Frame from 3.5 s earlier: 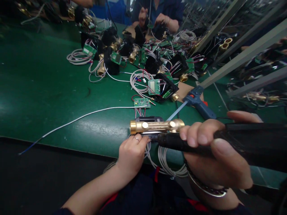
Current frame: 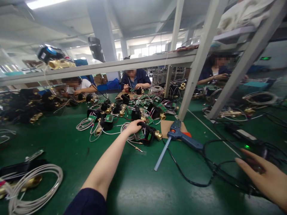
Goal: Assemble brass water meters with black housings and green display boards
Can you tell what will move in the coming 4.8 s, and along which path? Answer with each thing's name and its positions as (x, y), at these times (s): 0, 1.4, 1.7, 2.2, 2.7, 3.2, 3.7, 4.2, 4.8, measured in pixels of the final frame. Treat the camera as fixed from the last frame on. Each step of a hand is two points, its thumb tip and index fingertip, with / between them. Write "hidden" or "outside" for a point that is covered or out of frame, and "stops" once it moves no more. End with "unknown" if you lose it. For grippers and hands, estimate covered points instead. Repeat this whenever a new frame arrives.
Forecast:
brass water meter with black housing and green display board: (147, 133) (145, 181) (147, 175) (145, 166) (144, 158) (152, 170) (146, 173) (148, 178) (156, 185)
left hand: (144, 125)/(144, 123) outside (138, 194)/(140, 183) (145, 195)/(148, 194) (145, 190)/(146, 187) (154, 189)/(153, 179) (140, 158)/(139, 156) (141, 164)/(140, 161) (147, 169)/(146, 171)
right hand: (236, 155)/(238, 152) (152, 168)/(147, 163) (152, 161)/(146, 153) (148, 161)/(144, 157) (151, 170)/(142, 166) (150, 161)/(144, 153) (167, 185)/(167, 176) (161, 184)/(159, 187) (152, 184)/(149, 190)

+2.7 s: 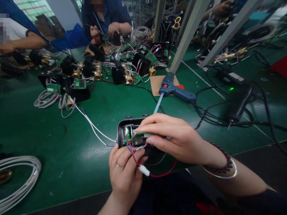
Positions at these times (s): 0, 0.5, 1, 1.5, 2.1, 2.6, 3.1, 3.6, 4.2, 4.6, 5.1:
brass water meter with black housing and green display board: (139, 136) (147, 137) (137, 135) (136, 137) (143, 142) (147, 143) (144, 146) (147, 156) (145, 155) (136, 164) (135, 163)
left hand: (140, 154)/(142, 152) (150, 149)/(148, 141) (130, 125)/(128, 122) (133, 130)/(130, 127) (141, 135)/(139, 135) (151, 143)/(143, 133) (128, 148)/(132, 134) (132, 150)/(124, 126) (127, 139)/(127, 145) (91, 133)/(81, 153) (44, 146)/(40, 149)
right hand: (148, 139)/(135, 137) (146, 129)/(135, 119) (164, 143)/(164, 134) (158, 143)/(153, 144) (148, 146)/(144, 150) (153, 142)/(151, 144) (164, 132)/(158, 127) (169, 155)/(160, 152) (169, 150)/(171, 158) (140, 149)/(132, 147) (139, 141)/(129, 144)

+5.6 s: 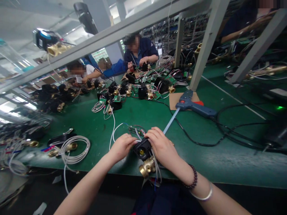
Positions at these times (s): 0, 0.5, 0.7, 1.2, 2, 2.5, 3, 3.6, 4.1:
brass water meter with black housing and green display board: (144, 152) (144, 154) (145, 154) (149, 155) (151, 152) (152, 159) (155, 159) (157, 158) (157, 157)
left hand: (136, 142)/(138, 142) (103, 126)/(100, 133) (132, 125)/(135, 139) (138, 123)/(141, 128) (134, 133)/(140, 136) (140, 138)/(147, 136) (140, 136)/(150, 139) (141, 135)/(150, 139) (140, 135)/(148, 142)
right hand: (150, 138)/(143, 139) (148, 143)/(141, 136) (151, 147)/(144, 140) (159, 158)/(154, 152) (165, 163)/(159, 161) (156, 140)/(148, 143) (218, 124)/(211, 126) (245, 129)/(233, 137) (206, 143)/(207, 137)

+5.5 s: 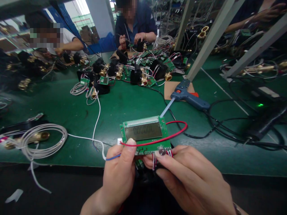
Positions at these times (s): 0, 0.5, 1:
left hand: (135, 140)/(143, 150) (139, 140)/(143, 139) (144, 136)/(153, 154)
right hand: (161, 166)/(153, 159) (160, 168)/(154, 169) (169, 164)/(159, 166)

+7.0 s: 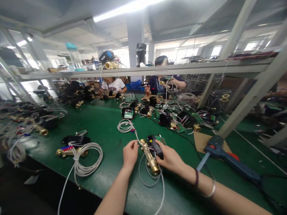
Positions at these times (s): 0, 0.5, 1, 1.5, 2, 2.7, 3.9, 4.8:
brass water meter with black housing and green display board: (152, 153) (185, 197) (187, 208) (184, 199) (181, 201) (183, 195) (187, 205) (192, 193)
left hand: (135, 143)/(138, 142) (153, 174)/(152, 179) (201, 195)/(192, 193) outside (195, 199)/(185, 189) (188, 202)/(190, 203) (139, 123)/(136, 119) (208, 212)/(206, 207)
right hand: (158, 157)/(155, 142) outside/(204, 205) outside outside outside outside/(226, 205) outside (270, 210)/(233, 180)

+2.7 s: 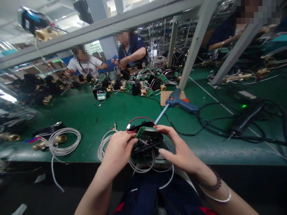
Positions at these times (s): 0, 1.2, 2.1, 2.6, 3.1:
brass water meter with black housing and green display board: (145, 139) (143, 143) (149, 135) (133, 116) (134, 133)
left hand: (134, 139)/(137, 139) (68, 92)/(65, 89) (151, 140)/(152, 139) (126, 110)/(121, 108) (136, 130)/(135, 129)
right hand: (158, 147)/(157, 131) (157, 135)/(156, 139) (160, 119)/(150, 112) (127, 159)/(125, 152) (165, 132)/(159, 126)

